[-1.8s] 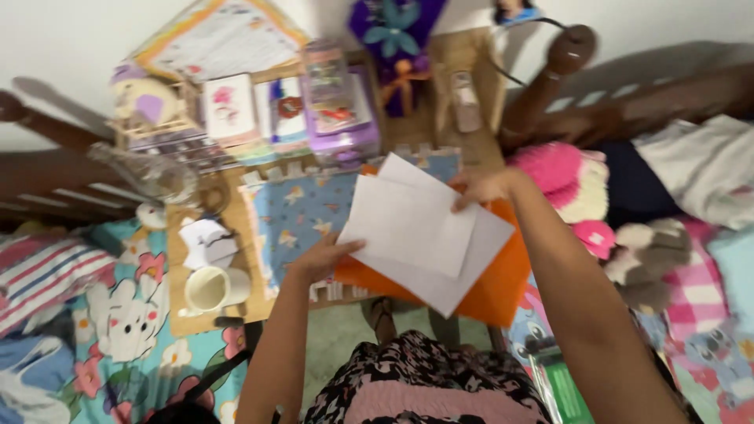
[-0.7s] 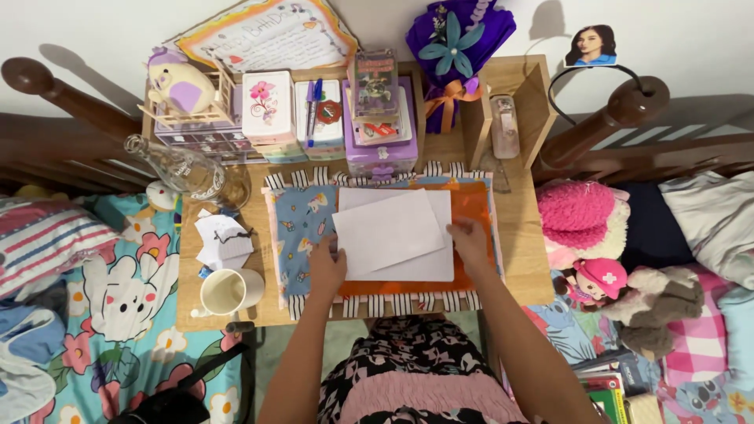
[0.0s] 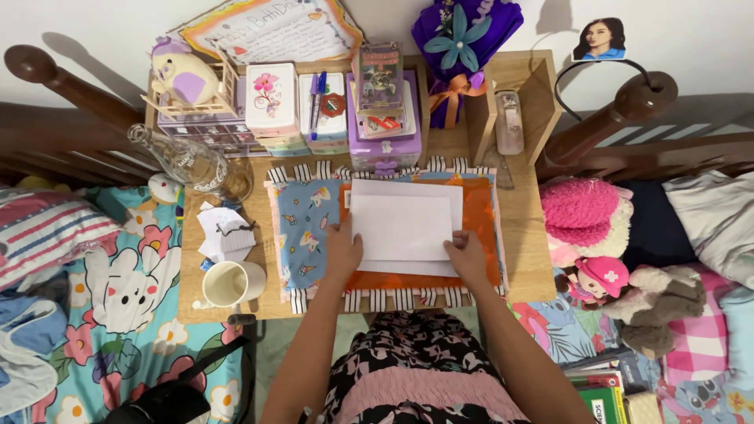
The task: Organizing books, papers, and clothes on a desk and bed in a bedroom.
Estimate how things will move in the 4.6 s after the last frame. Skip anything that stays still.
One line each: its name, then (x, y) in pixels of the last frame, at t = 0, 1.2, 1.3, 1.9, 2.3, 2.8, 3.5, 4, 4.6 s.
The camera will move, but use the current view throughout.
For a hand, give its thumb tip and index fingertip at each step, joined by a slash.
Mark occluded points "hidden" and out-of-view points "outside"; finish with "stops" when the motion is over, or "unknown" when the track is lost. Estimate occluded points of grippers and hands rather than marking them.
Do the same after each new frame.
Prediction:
white paper sheets: (405, 226) (401, 231) (393, 231) (335, 223) stops
orange folder: (424, 236) (431, 238) (425, 237) (370, 229) (342, 271) stops
green notebook labeled Science: (601, 406) (601, 406) (601, 406) (601, 406) (601, 406) (601, 406) (567, 418) (570, 416) (631, 404)
left hand: (358, 237)/(348, 214) (360, 237)/(361, 233) (353, 236)/(351, 230) (297, 233)/(273, 218) (402, 221)/(407, 209) (604, 407)/(618, 404) (565, 408)/(568, 372) (579, 408)/(576, 377) (631, 381)/(603, 360)
right hand: (446, 242)/(456, 233) (491, 235)/(506, 226) (486, 233)/(490, 232) (429, 228)/(438, 220) (524, 274)/(529, 268) outside outside outside outside/(653, 410)

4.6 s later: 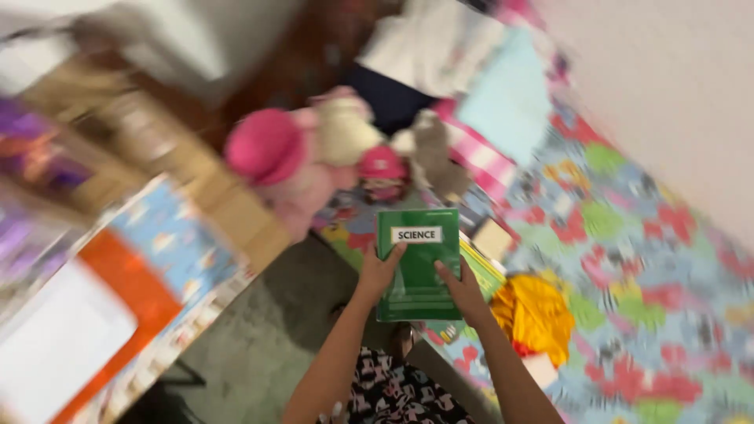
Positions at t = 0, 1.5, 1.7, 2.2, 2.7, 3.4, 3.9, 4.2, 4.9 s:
green notebook labeled Science: (418, 264) (137, 266) (137, 266) (137, 266) (137, 266) (137, 266) (137, 266) (137, 266) (153, 278)
green Innovative Science textbook: (477, 269) (477, 269) (477, 269) (462, 298) (469, 301) (422, 293) (241, 239) (238, 220) (244, 219)
left hand: (403, 248)/(390, 244) (330, 248)/(326, 228) (419, 267)/(420, 246) (448, 279)/(438, 252) (453, 278)/(436, 253) (397, 275)/(399, 259) (180, 245)/(177, 238) (183, 248)/(182, 235) (164, 254)/(126, 227)
right hand: (438, 265)/(440, 253) (385, 253)/(393, 243) (468, 302)/(478, 297) (479, 307)/(482, 309) (479, 304)/(491, 308) (470, 286)/(444, 288) (259, 228)/(278, 214) (245, 208)/(260, 202) (233, 207)/(256, 188)

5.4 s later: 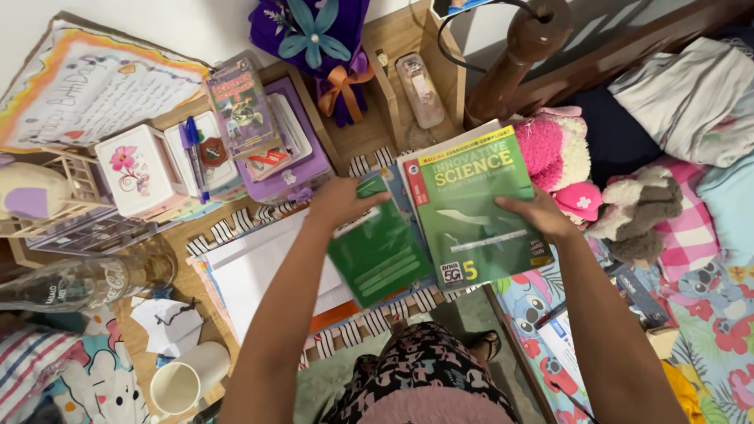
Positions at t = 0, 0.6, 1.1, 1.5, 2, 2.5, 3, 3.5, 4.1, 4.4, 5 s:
green notebook labeled Science: (375, 245) (352, 257) (340, 254) stops
green Innovative Science textbook: (474, 208) (441, 214) (415, 215) (415, 215) (415, 215) (415, 215) (415, 215) (415, 215) (415, 215) hidden hidden
Pluma textbook stack: (613, 312) (613, 312) (613, 312) (613, 312) (594, 324) (606, 328) (614, 313) (524, 218) (485, 229) (451, 243) (444, 230)
left hand: (388, 199)/(366, 196) (365, 219)/(340, 195) (489, 215)/(494, 198) (638, 297)/(648, 286) (569, 311)/(566, 288) (599, 325)/(584, 306) (603, 317)/(586, 293) (464, 241)/(433, 217) (445, 239)/(419, 224) (419, 253)/(395, 258) (406, 232)/(383, 244)
right hand: (498, 202)/(500, 186) (464, 203)/(471, 181) (512, 207)/(531, 190) (623, 329)/(639, 330) (595, 350)/(593, 346) (597, 348)/(591, 347) (609, 335)/(601, 323) (528, 242)/(538, 227) (510, 201)/(520, 184) (474, 208)/(489, 196) (479, 175)/(484, 171)

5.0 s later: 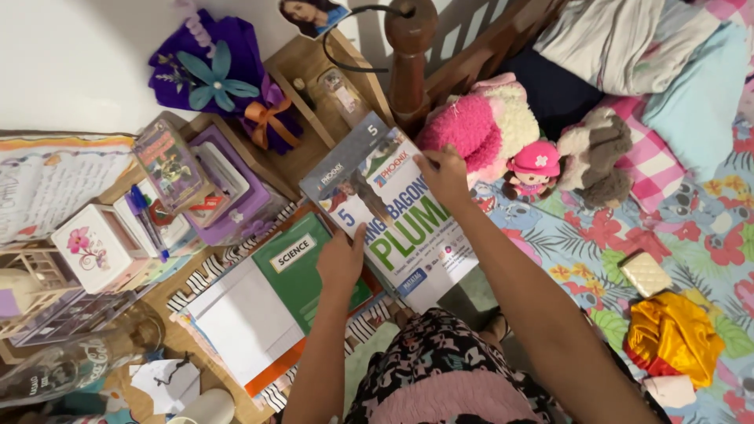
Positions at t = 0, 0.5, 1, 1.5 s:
Pluma textbook stack: (395, 218) (405, 224) (394, 214) (428, 210)
left hand: (365, 230)/(350, 246) (372, 215)/(329, 191) (329, 188)/(327, 188) (485, 190)/(484, 174)
right hand: (416, 157)/(422, 153) (430, 177)/(440, 173) (436, 205)/(449, 191) (533, 223)/(539, 214)

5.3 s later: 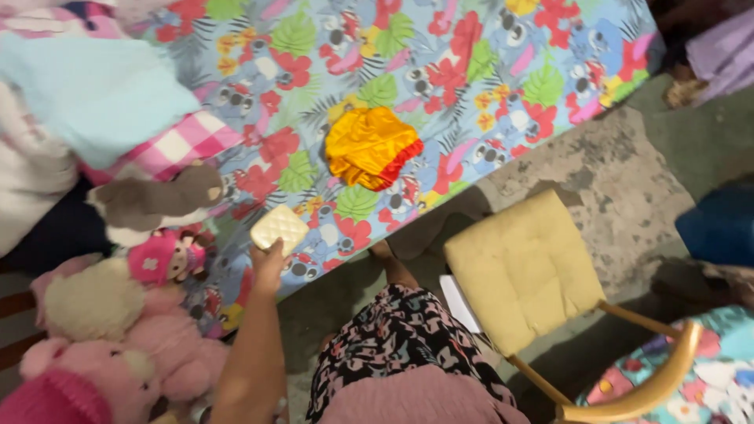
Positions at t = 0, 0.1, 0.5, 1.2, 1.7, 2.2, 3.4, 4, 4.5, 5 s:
cream quilted wallet: (279, 230) (281, 227) (297, 216) (289, 224) outside outside hidden hidden hidden hidden
small pale pink cloth: hidden hidden (527, 290) hidden hidden hidden hidden (535, 311) stops
yellow and red shorts: (371, 147) (371, 147) (371, 147) (399, 155) (375, 198) hidden outside (366, 225) (527, 151) (580, 157)
left hand: (280, 241)/(270, 238) (285, 237)/(274, 232) (300, 228)/(296, 224) (297, 236)/(290, 239) outside outside outside (200, 305)/(266, 259) (558, 180)/(561, 123) (533, 121)/(527, 113)

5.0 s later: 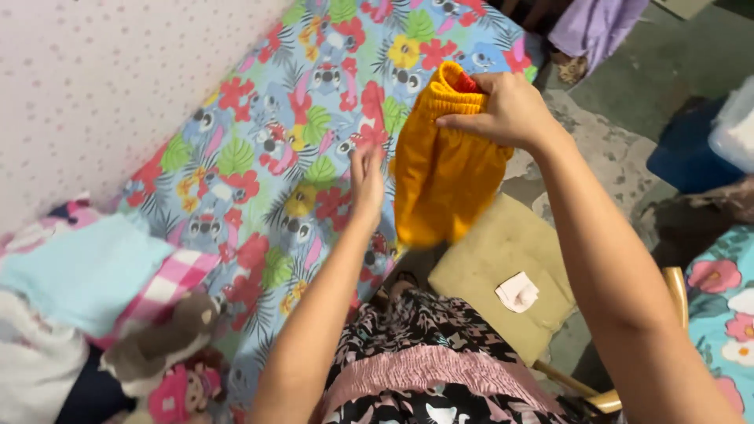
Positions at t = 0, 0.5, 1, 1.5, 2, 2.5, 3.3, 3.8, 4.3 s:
yellow and red shorts: (448, 159) (383, 143) (478, 66) (621, 23) (707, 50) outside outside stops
left hand: (380, 151)/(379, 146) (376, 124)/(403, 110) (470, 14)/(499, 18) outside/(602, 2) (706, 29)/(703, 33) outside outside outside outside
right hand: (442, 130)/(462, 101) (371, 141)/(365, 127) (510, 40)/(505, 36) (651, 24)/(636, 26) (738, 60)/(723, 63) outside outside outside outside

